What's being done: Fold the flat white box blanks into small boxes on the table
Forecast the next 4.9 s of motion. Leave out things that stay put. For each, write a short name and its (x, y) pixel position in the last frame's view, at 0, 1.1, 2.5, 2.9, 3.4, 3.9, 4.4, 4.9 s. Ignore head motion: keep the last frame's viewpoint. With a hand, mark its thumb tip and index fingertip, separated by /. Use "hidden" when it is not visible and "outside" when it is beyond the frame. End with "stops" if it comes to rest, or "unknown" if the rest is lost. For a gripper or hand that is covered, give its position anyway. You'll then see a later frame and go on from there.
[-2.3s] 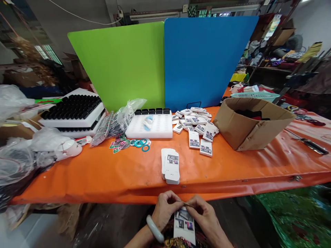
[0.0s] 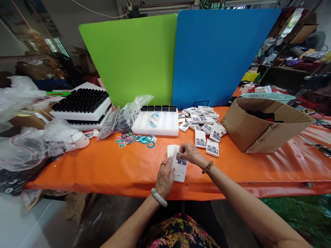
white printed box blank: (179, 164) (191, 190) (190, 220) (190, 218) (190, 220) (188, 225) (205, 116) hidden
left hand: (172, 168)/(173, 157) (195, 186)/(194, 173) (189, 206)/(186, 213) (190, 201)/(186, 196) (187, 203)/(185, 204) (189, 211)/(184, 211) (174, 169)/(175, 162) (175, 173)/(175, 163)
right hand: (180, 156)/(181, 155) (190, 176)/(194, 175) (196, 214)/(197, 220) (193, 202)/(193, 200) (192, 206)/(192, 207) (191, 212)/(190, 215) (206, 133)/(209, 130) (178, 157)/(179, 151)

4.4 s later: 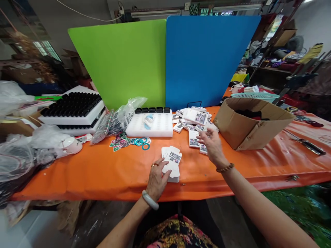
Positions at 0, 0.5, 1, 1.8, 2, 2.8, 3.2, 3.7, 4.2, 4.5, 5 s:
white printed box blank: (173, 161) (172, 162) (177, 169) (181, 181) (179, 180) (186, 221) (188, 220) (188, 223) (187, 227) (188, 224) (190, 106)
left hand: (168, 170)/(169, 163) (170, 174)/(169, 164) (171, 167)/(174, 159) (179, 174)/(181, 179) (176, 173)/(178, 178) (185, 209)/(183, 215) (186, 203)/(185, 199) (186, 205)/(185, 206) (187, 213)/(185, 213) (186, 206)/(183, 207) (169, 172)/(170, 164)
right hand: (197, 133)/(200, 130) (172, 157)/(174, 152) (181, 164)/(183, 164) (184, 176)/(189, 165) (183, 187)/(184, 185) (189, 214)/(188, 217) (189, 203)/(190, 202) (190, 207)/(190, 210) (190, 213)/(189, 215) (188, 211)/(190, 211) (185, 134)/(187, 130)

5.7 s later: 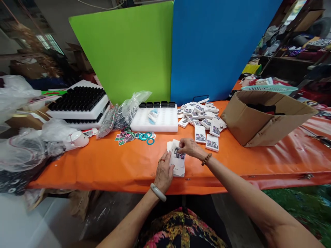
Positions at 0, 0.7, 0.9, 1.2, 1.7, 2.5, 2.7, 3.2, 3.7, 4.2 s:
white printed box blank: (178, 157) (188, 178) (191, 184) (188, 173) (188, 182) (196, 212) (195, 212) (196, 215) (193, 219) (203, 120)
left hand: (171, 165)/(171, 152) (183, 171)/(180, 158) (187, 173)/(188, 167) (181, 164)/(182, 165) (182, 176)/(178, 163) (189, 198)/(187, 200) (189, 196)/(187, 192) (189, 196)/(188, 197) (190, 205)/(186, 205) (176, 168)/(175, 163)
right hand: (180, 151)/(181, 149) (185, 167)/(190, 167) (185, 169)/(190, 170) (188, 168)/(191, 158) (191, 184)/(193, 173) (195, 200)/(198, 201) (192, 196)/(194, 197) (194, 198)/(195, 203) (193, 208)/(193, 209) (211, 127)/(214, 126)

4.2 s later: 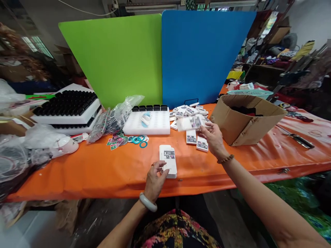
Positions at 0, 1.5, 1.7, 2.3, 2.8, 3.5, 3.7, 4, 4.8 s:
white printed box blank: (190, 123) (177, 118) stops
white printed box blank: (169, 160) (175, 180) (177, 183) (176, 175) (182, 198) (186, 207) (186, 210) (186, 212) (187, 216)
left hand: (167, 170)/(167, 164) (176, 173)/(172, 160) (177, 174)/(176, 164) (173, 169)/(174, 172) (180, 198)/(178, 182) (180, 194)/(178, 188) (182, 196)/(179, 195) (182, 201)/(181, 201) (185, 208)/(184, 208)
right hand: (198, 129)/(201, 128) (174, 164)/(178, 165) (174, 165)/(178, 166) (179, 179)/(182, 177) (186, 197)/(186, 185) (185, 196)/(186, 189) (184, 197)/(185, 199) (186, 202)/(186, 206) (187, 208)/(189, 211)

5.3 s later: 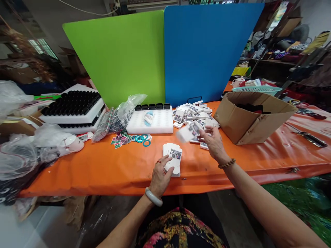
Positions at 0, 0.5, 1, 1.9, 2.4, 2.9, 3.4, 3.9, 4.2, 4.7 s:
white printed box blank: (174, 158) (173, 158) (173, 160) (185, 176) (182, 181) (189, 207) (191, 206) (191, 214) stops
left hand: (172, 168)/(173, 159) (171, 171)/(171, 162) (168, 161)/(169, 152) (182, 171)/(185, 168) (178, 176)/(175, 166) (186, 203)/(187, 197) (189, 194)/(187, 183) (189, 199)/(187, 199) stops
right hand: (197, 133)/(199, 131) (172, 155)/(173, 151) (177, 154)/(179, 153) (187, 168)/(189, 162) (187, 186)/(187, 183) (193, 205)/(191, 198) (193, 193)/(194, 188) (193, 200)/(191, 202) (193, 196)/(193, 202) (193, 204)/(192, 205)

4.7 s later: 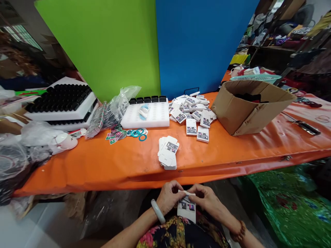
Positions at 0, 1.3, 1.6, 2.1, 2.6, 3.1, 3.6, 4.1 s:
white printed box blank: (170, 152) (169, 156) (173, 166) (179, 179) (175, 166) (183, 183) (187, 205) (186, 208)
left hand: (186, 192)/(183, 192) (163, 154)/(166, 149) (168, 157)/(171, 151) (179, 167)/(178, 163) (171, 157)/(173, 160) (178, 178)/(175, 165) (182, 194)/(182, 198) (184, 190)/(183, 192)
right hand: (188, 195)/(188, 196) (175, 149)/(176, 148) (176, 157)/(179, 157) (178, 164)/(183, 164) (179, 166)/(183, 162) (188, 181)/(189, 166) (189, 196)/(191, 202) (188, 191)/(187, 195)

